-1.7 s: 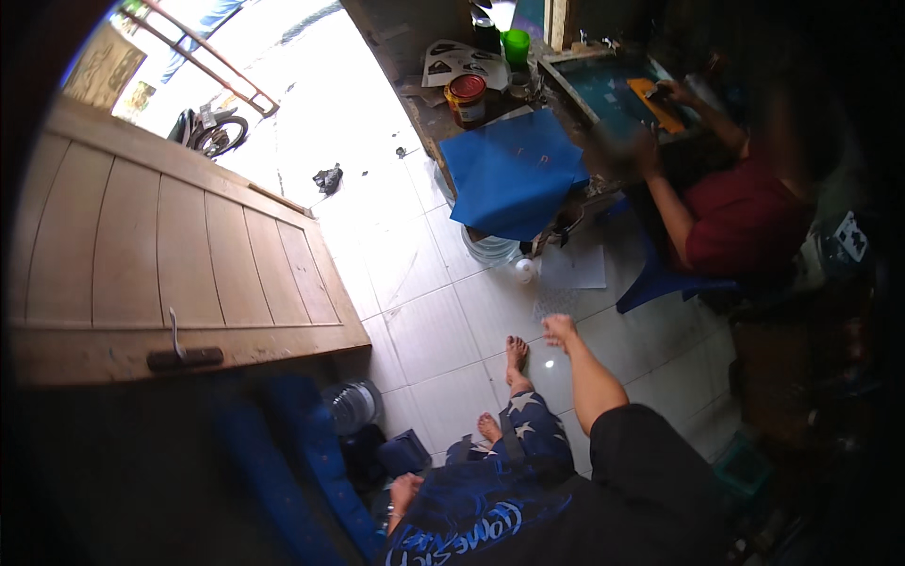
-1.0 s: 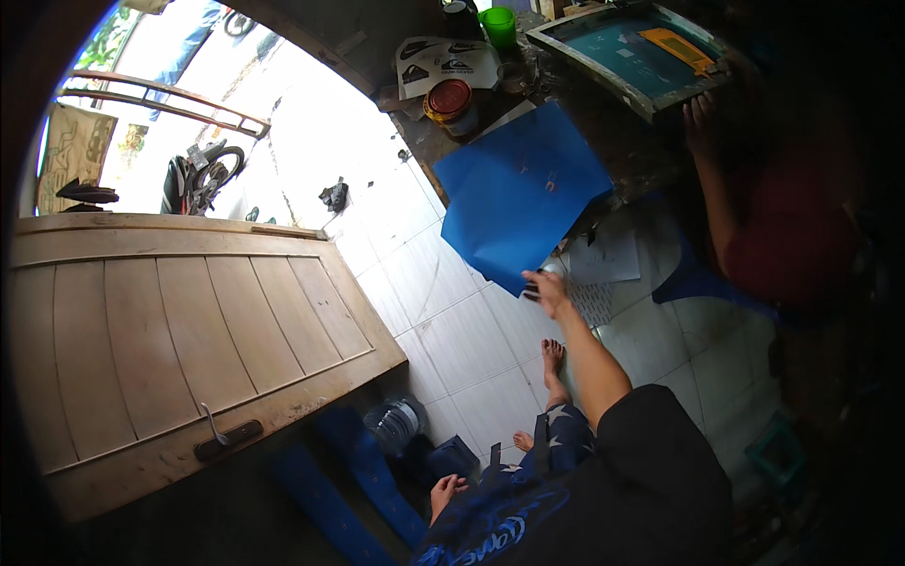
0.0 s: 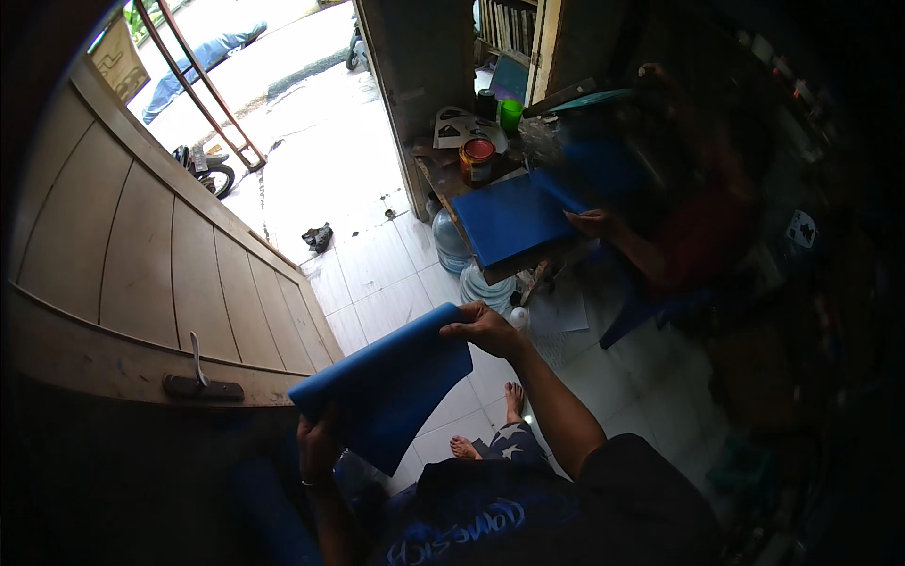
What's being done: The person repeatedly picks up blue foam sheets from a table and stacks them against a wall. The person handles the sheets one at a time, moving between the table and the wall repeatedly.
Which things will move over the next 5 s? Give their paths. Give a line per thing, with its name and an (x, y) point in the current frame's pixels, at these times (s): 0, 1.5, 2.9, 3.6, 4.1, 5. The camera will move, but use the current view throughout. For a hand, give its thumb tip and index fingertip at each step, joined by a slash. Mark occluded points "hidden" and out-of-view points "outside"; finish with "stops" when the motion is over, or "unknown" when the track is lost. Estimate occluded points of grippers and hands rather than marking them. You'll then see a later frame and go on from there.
blue foam sheet: (389, 385) (372, 371) outside outside outside hidden
blue foam sheet: (580, 181) (522, 237) outside hidden hidden hidden
left hand: (334, 403)/(334, 393) (350, 447)/(356, 454) outside outside outside unknown
right hand: (446, 333)/(437, 327) (527, 224)/(511, 212) outside outside unknown

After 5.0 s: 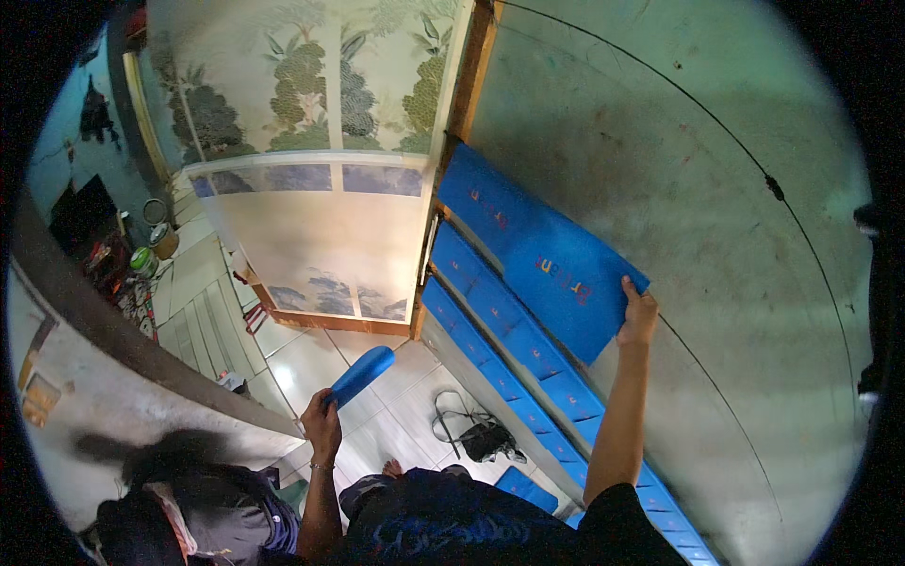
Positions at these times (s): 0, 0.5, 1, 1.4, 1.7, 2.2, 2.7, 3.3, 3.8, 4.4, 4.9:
blue foam sheet: (362, 375) (393, 384) (490, 376) (659, 312) (663, 307) (626, 336) (671, 319) (608, 326) (634, 325) hidden hidden
blue foam sheet: (573, 283) (547, 251) (609, 244) (609, 244) (609, 244) (609, 244) (609, 244) (609, 244) (609, 244) hidden hidden
left hand: (333, 404)/(329, 393) (359, 393)/(359, 384) (427, 357)/(430, 328) (598, 268)/(617, 225) (604, 283)/(616, 261) (592, 276)/(607, 262) (647, 235)/(669, 208) (595, 265)/(603, 255) (599, 305)/(600, 306) (528, 519)/(523, 516) outside
right hand: (625, 275)/(623, 275) (608, 301)/(611, 306) (550, 381)/(549, 381) (710, 349)/(710, 350) (698, 372)/(697, 372) (692, 393)/(695, 397) (759, 364)/(752, 363) (680, 366)/(672, 369) (645, 401)/(644, 398) outside outside

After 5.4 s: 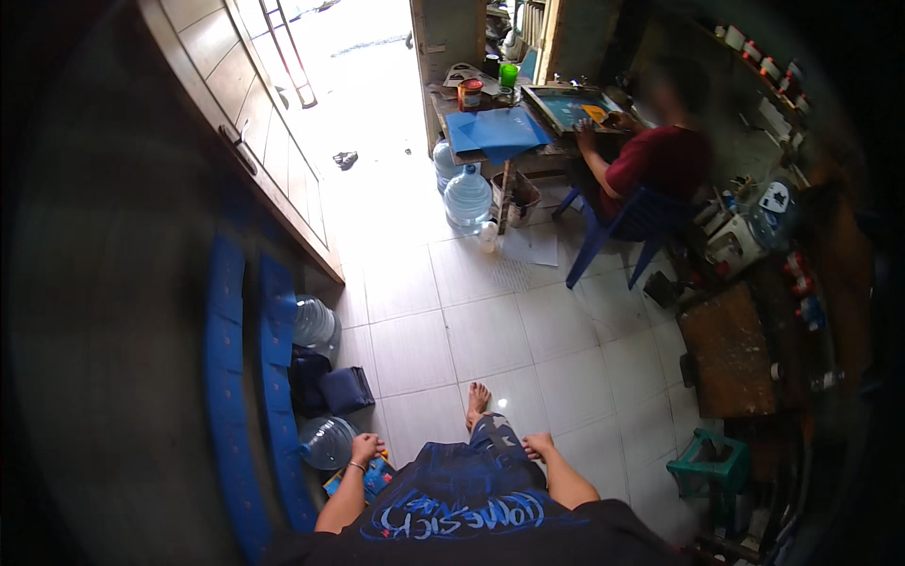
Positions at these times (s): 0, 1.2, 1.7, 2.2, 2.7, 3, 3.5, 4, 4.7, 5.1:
blue foam sheet: (501, 132) (501, 122) (437, 73) (353, 104) (355, 111) (366, 131) (357, 171) (343, 173) (407, 481) outside
blue foam sheet: hidden hidden (575, 121) (575, 121) (575, 121) (575, 121) (510, 181) (504, 162) (327, 398) outside
left hand: (376, 434)/(378, 437) (365, 297)/(364, 305) (458, 143)/(456, 149) (334, 159)/(339, 158) (310, 173)/(314, 175) (336, 185)/(326, 171) (323, 222)/(309, 218) (352, 265)/(335, 270) (465, 492)/(463, 509) (528, 557)/(533, 565)
right hand: (523, 438)/(521, 441) (498, 185)/(499, 190) (410, 109)/(404, 113) (406, 143)/(407, 167) (392, 153)/(389, 160) (480, 149)/(475, 143) (492, 135)/(489, 136) (487, 126)/(483, 129) (306, 380)/(294, 375) (296, 562)/(285, 562)

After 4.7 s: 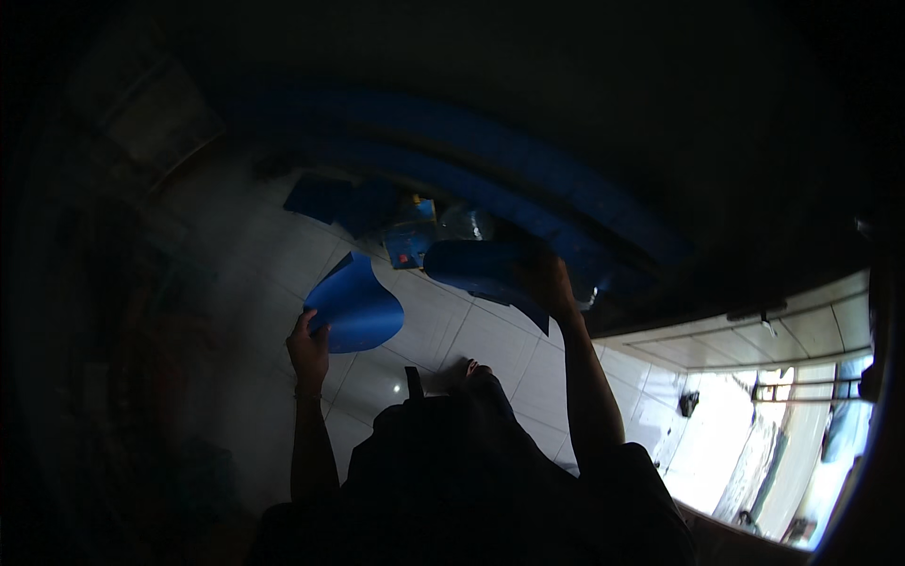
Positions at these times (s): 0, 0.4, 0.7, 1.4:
blue foam sheet: (353, 307) (265, 316) (221, 289) (168, 182)
blue foam sheet: (488, 276) (338, 145) (254, 109) (152, 44)
left hand: (327, 326)/(316, 312) (243, 318)/(234, 314) (206, 306)/(197, 306) (156, 196)/(152, 197)
right hand: (517, 268)/(529, 259) (365, 136)/(371, 126) (278, 95)/(282, 93) (205, 11)/(212, 10)

